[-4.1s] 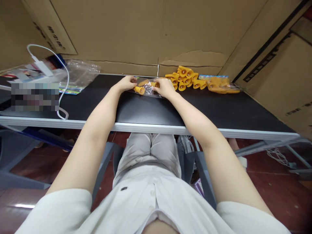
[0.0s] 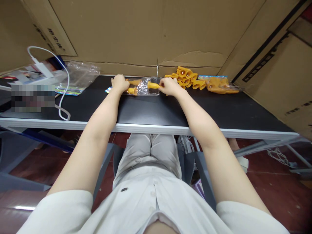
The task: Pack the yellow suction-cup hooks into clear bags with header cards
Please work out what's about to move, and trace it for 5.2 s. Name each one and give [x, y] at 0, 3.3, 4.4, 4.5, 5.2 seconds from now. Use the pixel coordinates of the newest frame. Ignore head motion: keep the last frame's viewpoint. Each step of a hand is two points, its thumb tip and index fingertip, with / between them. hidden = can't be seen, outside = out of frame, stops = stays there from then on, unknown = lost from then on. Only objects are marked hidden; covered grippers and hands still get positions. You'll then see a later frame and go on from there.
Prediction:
clear bag with header card: [139, 86] [146, 87] [148, 88] stops
yellow suction-cup hook: [155, 86] [143, 87] stops
left hand: [127, 85]/[125, 79] [133, 85]/[135, 79] [129, 83]/[132, 79] [128, 83]/[131, 79] [131, 85]/[134, 81]
right hand: [161, 88]/[159, 89] [151, 88]/[152, 87] [138, 93]/[139, 94] [138, 93]/[139, 94] [142, 91]/[139, 93]

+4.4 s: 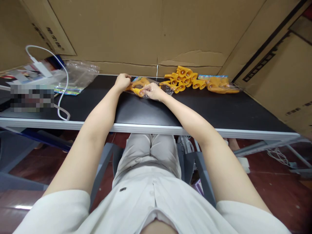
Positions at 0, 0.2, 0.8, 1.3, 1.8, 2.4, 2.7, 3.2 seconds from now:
clear bag with header card: [147, 88] [147, 88] [148, 88] [147, 88] [146, 88] [138, 84] stops
yellow suction-cup hook: [140, 88] [140, 88] [140, 87] [139, 86] [139, 87] [132, 84] stops
left hand: [128, 83]/[131, 78] [128, 83]/[131, 78] [131, 85]/[134, 81] [133, 83]/[137, 80] [134, 86]/[138, 83] [126, 89]/[127, 82] stops
right hand: [138, 93]/[138, 93] [138, 92]/[138, 94] [142, 91]/[139, 93] [142, 91]/[139, 90] [144, 93]/[140, 92] [165, 81]/[167, 79] [164, 86]/[163, 84] [167, 90]/[161, 88]

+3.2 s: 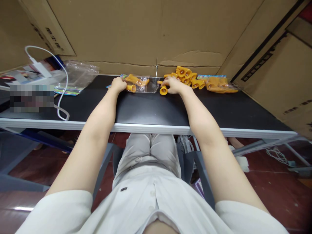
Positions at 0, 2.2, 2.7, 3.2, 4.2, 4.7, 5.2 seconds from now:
clear bag with header card: [138, 84] [146, 85] [147, 83] [147, 83] [143, 82] stops
yellow suction-cup hook: [164, 87] [147, 88] [145, 85] [145, 85] hidden hidden hidden
yellow suction-cup hook: [181, 71] [181, 71] [181, 71] [181, 71] [175, 71] [175, 71] [177, 64]
left hand: [127, 88]/[126, 81] [134, 83]/[136, 83] [134, 81]/[136, 78] [136, 82]/[136, 79] [133, 82]/[134, 79] stops
right hand: [167, 90]/[161, 88] [153, 92]/[151, 88] [154, 90]/[154, 88] [172, 85]/[170, 80] [167, 69]/[170, 69] [163, 67]/[167, 66] [160, 65]/[164, 58]

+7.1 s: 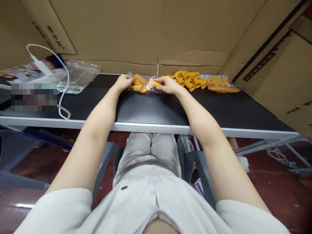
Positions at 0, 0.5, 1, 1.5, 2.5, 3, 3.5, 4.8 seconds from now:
clear bag with header card: [144, 84] [144, 86] [144, 87] [143, 87] [132, 86] [144, 95] stops
yellow suction-cup hook: [156, 84] [150, 86] [146, 85] [144, 86] hidden hidden hidden hidden
left hand: [134, 79]/[135, 79] [134, 75]/[136, 78] [135, 78]/[138, 79] [138, 80]/[139, 78] [130, 85]/[131, 77] [135, 84]/[134, 81] [136, 84]/[135, 83] [137, 82]/[140, 80]
right hand: [150, 88]/[152, 82] [155, 88]/[153, 86] [151, 88]/[149, 85] [153, 92]/[149, 85] [151, 84]/[153, 87] [160, 83]/[159, 82] [161, 84]/[160, 82] [154, 83]/[161, 83]

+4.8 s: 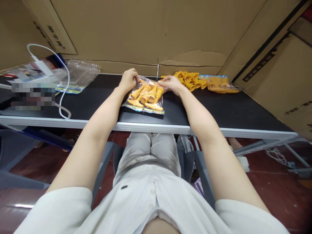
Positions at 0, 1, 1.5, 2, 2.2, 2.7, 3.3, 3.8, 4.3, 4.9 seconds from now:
clear bag with header card: [146, 96] [223, 53] [225, 78] [224, 78] [223, 78] [220, 78] stops
left hand: [138, 82]/[140, 80] [132, 76]/[133, 77] [132, 80]/[134, 79] [133, 82]/[135, 80] [132, 82]/[135, 80] [132, 87]/[136, 84] [133, 88]/[136, 87] [107, 76]/[95, 69] [82, 77]/[57, 74] [89, 84]/[85, 84]
right hand: [154, 83]/[161, 83] [230, 60]/[223, 56] [216, 79]/[221, 74] unknown

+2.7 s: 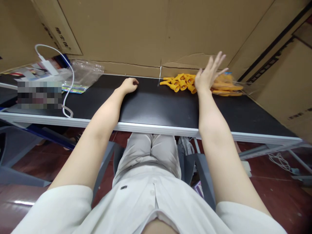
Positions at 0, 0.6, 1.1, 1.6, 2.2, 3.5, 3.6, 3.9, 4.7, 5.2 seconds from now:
clear bag with header card: [84, 75] [84, 75] [84, 75] [84, 75] [85, 73] [119, 80] [122, 79] [143, 86] [136, 83] [133, 83]
yellow suction-cup hook: hidden hidden hidden hidden hidden hidden hidden [173, 82] [171, 82] [160, 89]
left hand: [135, 88]/[139, 85] [135, 89]/[139, 88] [111, 76]/[98, 70] [86, 77]/[62, 73] [92, 84]/[89, 84] [133, 90]/[132, 88] [133, 90]/[132, 88] [140, 84]/[140, 88] [137, 89]/[134, 87] [134, 88]/[130, 85]
right hand: [200, 70]/[204, 58] [168, 89]/[165, 88] [168, 89]/[164, 88] [166, 90]/[162, 85] [167, 90]/[164, 88] [167, 89]/[163, 87] [167, 89]/[163, 87] [168, 89]/[163, 88] [171, 84]/[174, 82] [164, 92]/[164, 88]

